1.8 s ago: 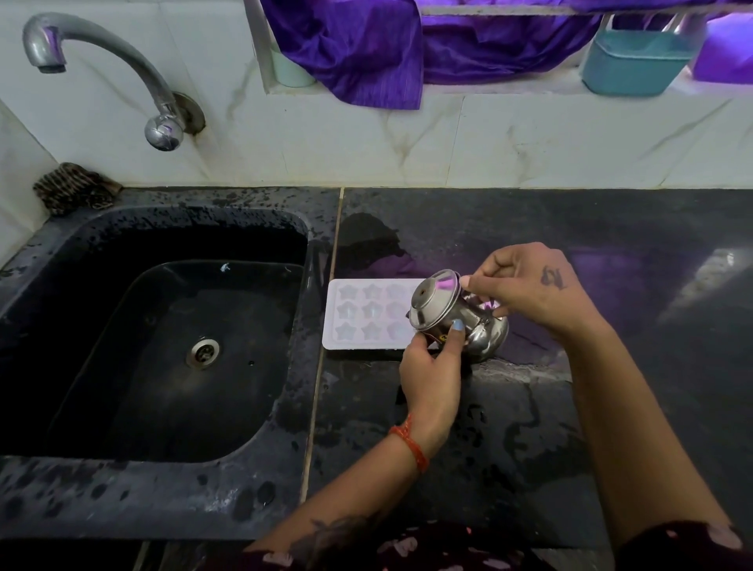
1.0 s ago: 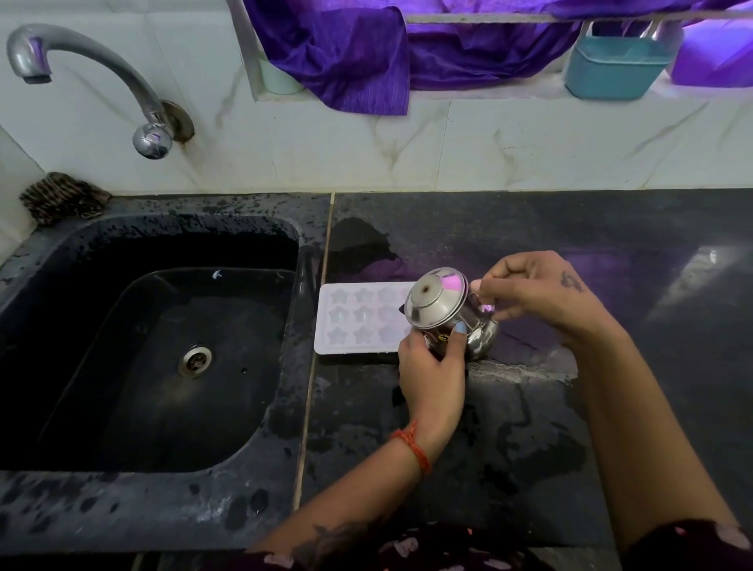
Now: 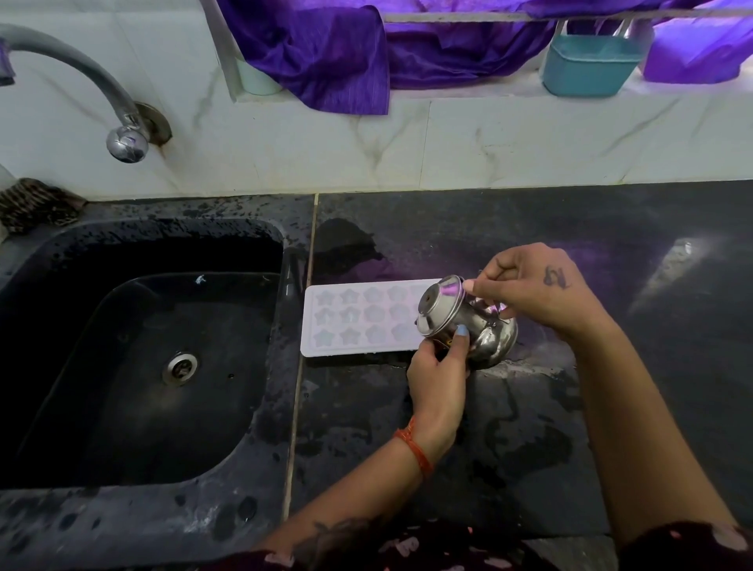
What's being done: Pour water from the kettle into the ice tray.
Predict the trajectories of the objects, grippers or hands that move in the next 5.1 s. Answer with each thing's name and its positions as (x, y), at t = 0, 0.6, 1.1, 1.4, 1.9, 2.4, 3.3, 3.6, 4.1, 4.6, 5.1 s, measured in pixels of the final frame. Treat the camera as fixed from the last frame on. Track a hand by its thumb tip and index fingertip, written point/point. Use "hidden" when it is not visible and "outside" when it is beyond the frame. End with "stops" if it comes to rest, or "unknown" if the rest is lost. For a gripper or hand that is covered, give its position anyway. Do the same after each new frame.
small steel kettle: (467, 320) (475, 310) (492, 320) (495, 324) (496, 314) (520, 320) (524, 322) (513, 313) (448, 268) (381, 235) (348, 221)
left hand: (463, 327)/(470, 333) (484, 320)/(475, 322) (489, 329)/(496, 335) (493, 332)/(499, 336) (505, 323)/(500, 328) (531, 325)/(524, 338) (526, 327)/(528, 338) (518, 325)/(517, 329) (457, 281)/(442, 266) (393, 245)/(371, 235) (356, 230)/(337, 218)
right hand: (459, 280)/(475, 292) (502, 285)/(508, 294) (493, 281)/(507, 293) (491, 282)/(507, 296) (519, 289)/(529, 298) (532, 285)/(541, 293) (537, 286)/(546, 295) (536, 283)/(545, 294) (487, 248)/(488, 259) (417, 226)/(418, 229) (375, 212)/(380, 216)

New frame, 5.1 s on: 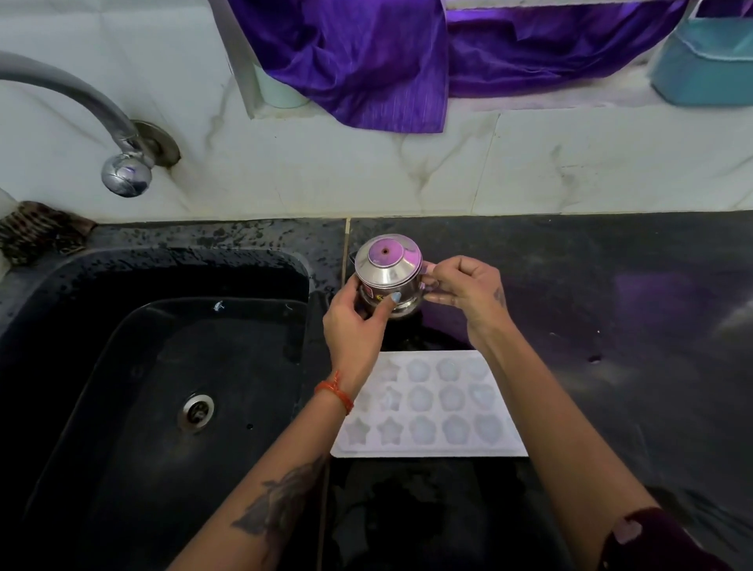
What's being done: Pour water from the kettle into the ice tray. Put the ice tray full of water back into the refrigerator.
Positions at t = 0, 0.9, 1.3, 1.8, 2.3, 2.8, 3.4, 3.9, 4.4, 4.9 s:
white ice tray: (428, 403) (428, 403) (428, 403) (437, 404) (436, 406) (425, 417) (343, 485) outside outside outside
left hand: (401, 293)/(376, 268) (399, 303)/(366, 272) (389, 356)/(352, 319) (343, 409)/(322, 388) (338, 423)/(343, 408) (320, 455)/(326, 436) outside/(224, 543) outside outside unknown
right hand: (425, 268)/(433, 279) (424, 276)/(424, 272) (472, 339)/(488, 306) (523, 408)/(539, 385) (543, 420)/(530, 393) (535, 409)/(520, 380) (456, 439)/(435, 406) (343, 543)/(317, 503) outside outside

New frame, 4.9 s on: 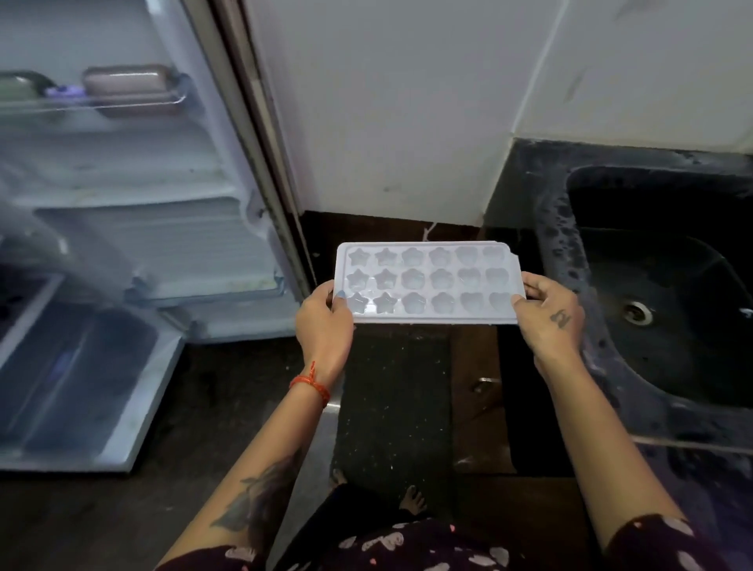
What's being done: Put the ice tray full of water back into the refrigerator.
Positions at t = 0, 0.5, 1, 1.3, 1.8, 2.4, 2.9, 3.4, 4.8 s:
white ice tray: (427, 283) (284, 276) (170, 279) (119, 279) (32, 288) outside outside outside outside
left hand: (339, 290)/(347, 279) (193, 310)/(204, 295) (77, 335)/(91, 321) (28, 347)/(31, 334) outside outside outside outside outside
right hand: (518, 295)/(520, 272) (368, 264)/(372, 241) (253, 248)/(249, 227) (198, 239)/(193, 223) (110, 236)/(97, 225) outside outside outside outside

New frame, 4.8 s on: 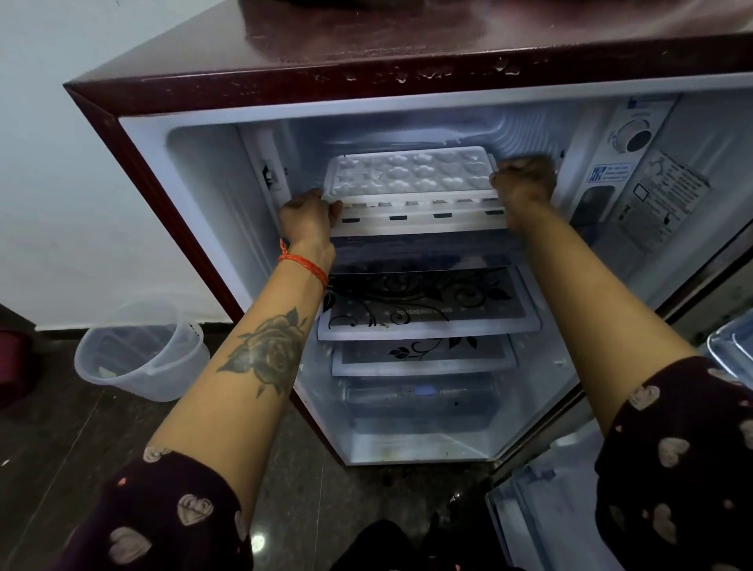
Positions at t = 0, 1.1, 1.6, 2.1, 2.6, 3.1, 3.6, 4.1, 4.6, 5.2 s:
maroon refrigerator door: (565, 494) (565, 494) (565, 494) (565, 494) (565, 494) (565, 494) (565, 494) (565, 494) outside outside
left hand: (316, 208)/(322, 193) (364, 249)/(340, 216) (372, 326)/(343, 278) (317, 447)/(300, 373) outside/(262, 535) outside unknown
right hand: (504, 171)/(504, 174) (434, 231)/(447, 207) (390, 328)/(410, 283) (335, 453)/(368, 388) outside/(347, 546) outside unknown

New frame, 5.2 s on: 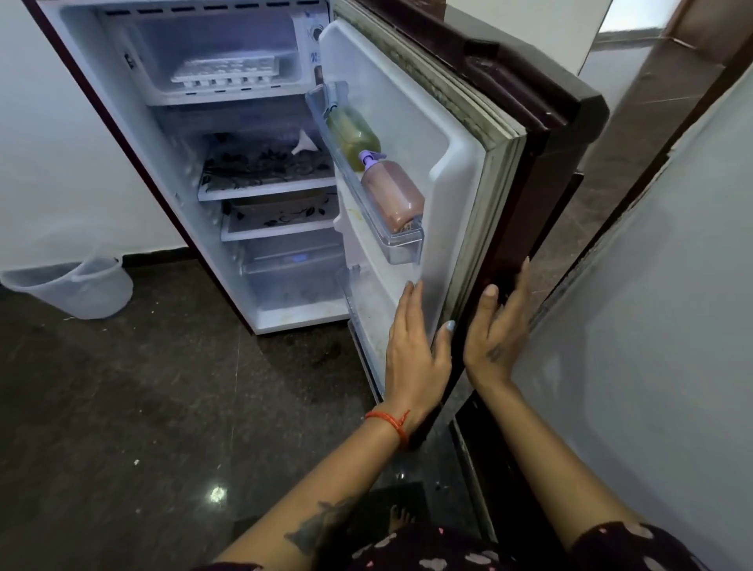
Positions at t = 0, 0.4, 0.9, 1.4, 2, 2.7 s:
maroon refrigerator door: (412, 224) (385, 225) (333, 203) (320, 192) (316, 177) (304, 167)
left hand: (447, 319)/(418, 277) (401, 318)/(359, 284) (305, 301)/(231, 280) (196, 270)/(127, 252) (137, 227)/(62, 191) (107, 184)/(65, 136)
right hand: (494, 287)/(522, 263) (434, 299)/(443, 275) (342, 284)/(363, 253) (245, 252)/(252, 232) (173, 204)/(173, 166) (150, 167)/(137, 129)

